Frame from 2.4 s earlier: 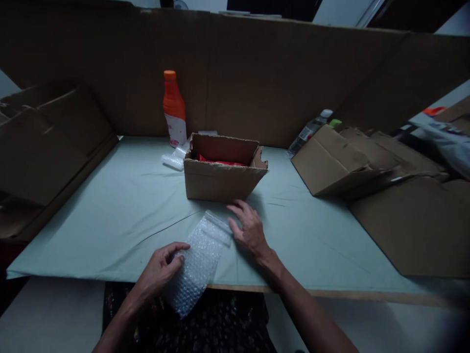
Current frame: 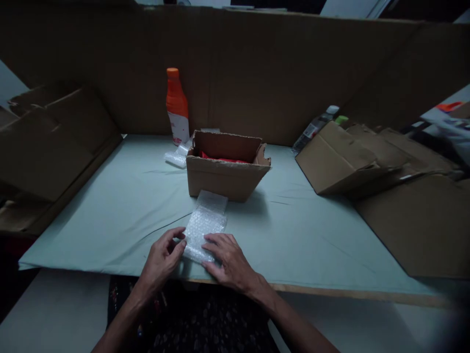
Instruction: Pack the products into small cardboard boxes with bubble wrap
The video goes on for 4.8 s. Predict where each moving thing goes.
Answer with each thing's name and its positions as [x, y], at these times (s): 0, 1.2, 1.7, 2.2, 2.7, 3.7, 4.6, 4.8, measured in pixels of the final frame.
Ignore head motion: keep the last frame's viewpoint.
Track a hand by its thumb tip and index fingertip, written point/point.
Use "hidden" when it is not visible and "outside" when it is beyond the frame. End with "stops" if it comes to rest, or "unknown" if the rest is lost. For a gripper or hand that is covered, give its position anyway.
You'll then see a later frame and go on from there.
bubble wrap strip: [203, 229] [200, 230] [198, 234] [196, 236] [196, 233] [201, 234] [201, 252] [200, 253]
left hand: [187, 241]/[187, 231] [188, 253]/[193, 242] [188, 254]/[195, 250] [186, 258]/[191, 249] [188, 241]/[190, 233] [189, 240]/[180, 227] [196, 250]/[195, 237] [198, 251]/[197, 239]
right hand: [203, 264]/[200, 250] [207, 263]/[200, 255] [211, 257]/[204, 250] [202, 255]/[198, 250] [204, 249]/[198, 237] [206, 247]/[204, 239] [208, 250]/[208, 229] [204, 255]/[201, 248]

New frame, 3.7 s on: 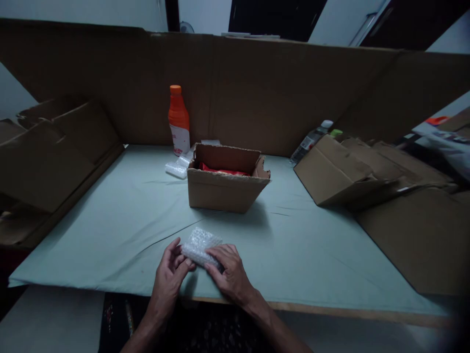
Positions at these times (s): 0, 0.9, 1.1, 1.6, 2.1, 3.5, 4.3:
bubble wrap strip: [201, 248] [201, 268] [199, 268] [199, 265] [200, 265] [197, 261] [194, 258]
left hand: [188, 255]/[179, 239] [196, 265]/[194, 251] [198, 267]/[196, 253] [196, 261]/[194, 254] [194, 259]/[193, 252] [190, 258]/[191, 251] [184, 254]/[186, 249]
right hand: [206, 262]/[203, 253] [208, 266]/[208, 242] [204, 271]/[201, 263] [200, 276]/[197, 259] [201, 274]/[198, 255] [203, 264]/[197, 252] [203, 261]/[198, 250]

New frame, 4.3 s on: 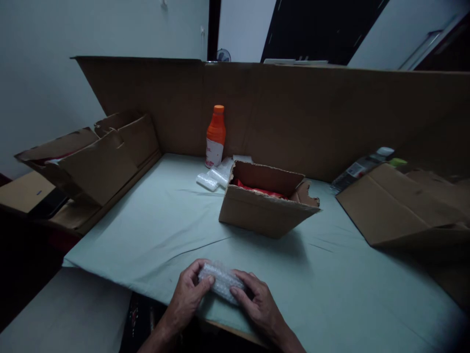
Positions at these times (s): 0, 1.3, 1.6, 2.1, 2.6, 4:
bubble wrap strip: [221, 280] [293, 194] [273, 200] [254, 214] [264, 206] [264, 206]
cardboard box with red snack packets: [264, 203] [268, 209] [267, 211] [267, 208] [266, 206] [165, 172]
left hand: [215, 275]/[215, 270] [231, 216]/[242, 214] [230, 218]/[240, 216] [230, 215]/[243, 211] [228, 213]/[223, 195] [164, 200]/[148, 187]
right hand: [232, 287]/[226, 273] [316, 190]/[304, 184] [289, 191]/[276, 188] [269, 210]/[275, 218] [305, 230]/[304, 219] [181, 189]/[186, 171]

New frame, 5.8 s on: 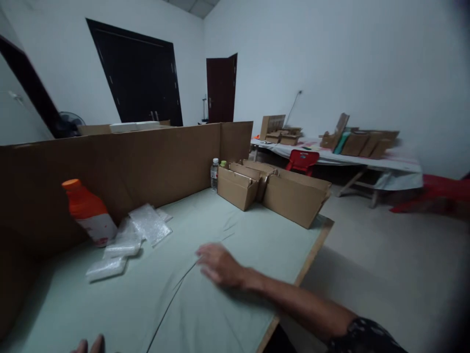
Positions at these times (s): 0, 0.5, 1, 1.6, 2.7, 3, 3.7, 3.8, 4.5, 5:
cardboard box with white product carton: [237, 186] [234, 189] [213, 253] [197, 258] [107, 280] [114, 275] [124, 271] stops
wide bubble wrap sheet: [150, 224] [150, 224] [150, 224] [150, 224] [159, 215] [193, 246] [212, 278] [213, 278] [227, 272] [221, 276]
right hand: [201, 271]/[197, 265] [237, 186]/[236, 188] [274, 262]/[260, 249] [224, 267]/[217, 256] [175, 219]/[172, 221] [213, 251]/[208, 256] [233, 289]/[234, 292] [235, 296]/[236, 302] [244, 276]/[246, 279] [235, 277]/[224, 266]

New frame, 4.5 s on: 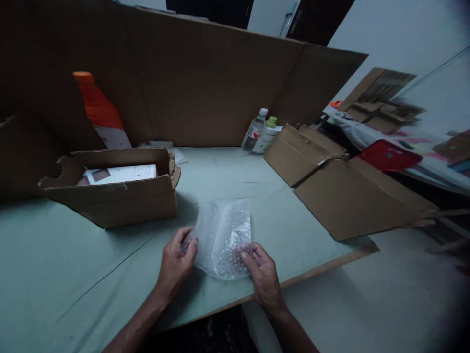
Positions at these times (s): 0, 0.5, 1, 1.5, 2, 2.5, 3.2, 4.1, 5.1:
wide bubble wrap sheet: [222, 238] [216, 238] [218, 239] [219, 254] [215, 261] [214, 257] [209, 254] [211, 261] [203, 251]
left hand: [194, 239]/[196, 232] [198, 249]/[204, 233] [198, 252]/[201, 237] [188, 310]/[204, 273] [179, 279]/[193, 272] [189, 256]/[184, 240] [176, 256]/[176, 238] [191, 318]/[214, 295] [195, 266]/[202, 255]
right hand: [240, 250]/[240, 253] [229, 246]/[222, 230] [243, 227]/[243, 215] [250, 268]/[250, 244] [255, 295]/[245, 257] [247, 258]/[248, 270] [235, 245]/[236, 247] [220, 291]/[215, 281] [218, 262]/[210, 252]

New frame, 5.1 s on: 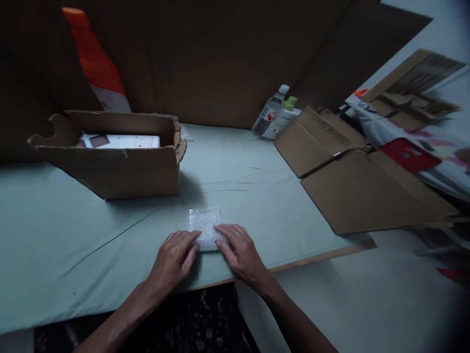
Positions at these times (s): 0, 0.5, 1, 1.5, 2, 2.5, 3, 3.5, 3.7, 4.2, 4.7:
cardboard box with white product carton: [119, 157] [119, 157] [119, 157] [119, 157] [119, 157] [128, 154] [130, 154] [133, 155] [134, 156] [134, 157] [188, 159]
wide bubble wrap sheet: [206, 229] [198, 226] [196, 241] [192, 253] [180, 227] [180, 131] [166, 135] [170, 141] stops
left hand: [195, 243]/[204, 234] [190, 238]/[180, 216] [193, 251]/[186, 222] [190, 264]/[196, 260] [165, 243]/[174, 240] [105, 156]/[112, 139] [103, 156]/[112, 141] [104, 155]/[114, 141] [106, 154]/[115, 140] [82, 176]/[48, 152] [143, 183]/[133, 160]
right hand: [219, 241]/[212, 231] [209, 234]/[204, 224] [195, 251]/[197, 229] [187, 267]/[185, 216] [186, 226]/[187, 217] [183, 126]/[189, 125] [164, 136]/[167, 140] [168, 146]/[171, 141] [167, 146]/[168, 145] [193, 158]/[197, 143] [211, 171]/[215, 170]

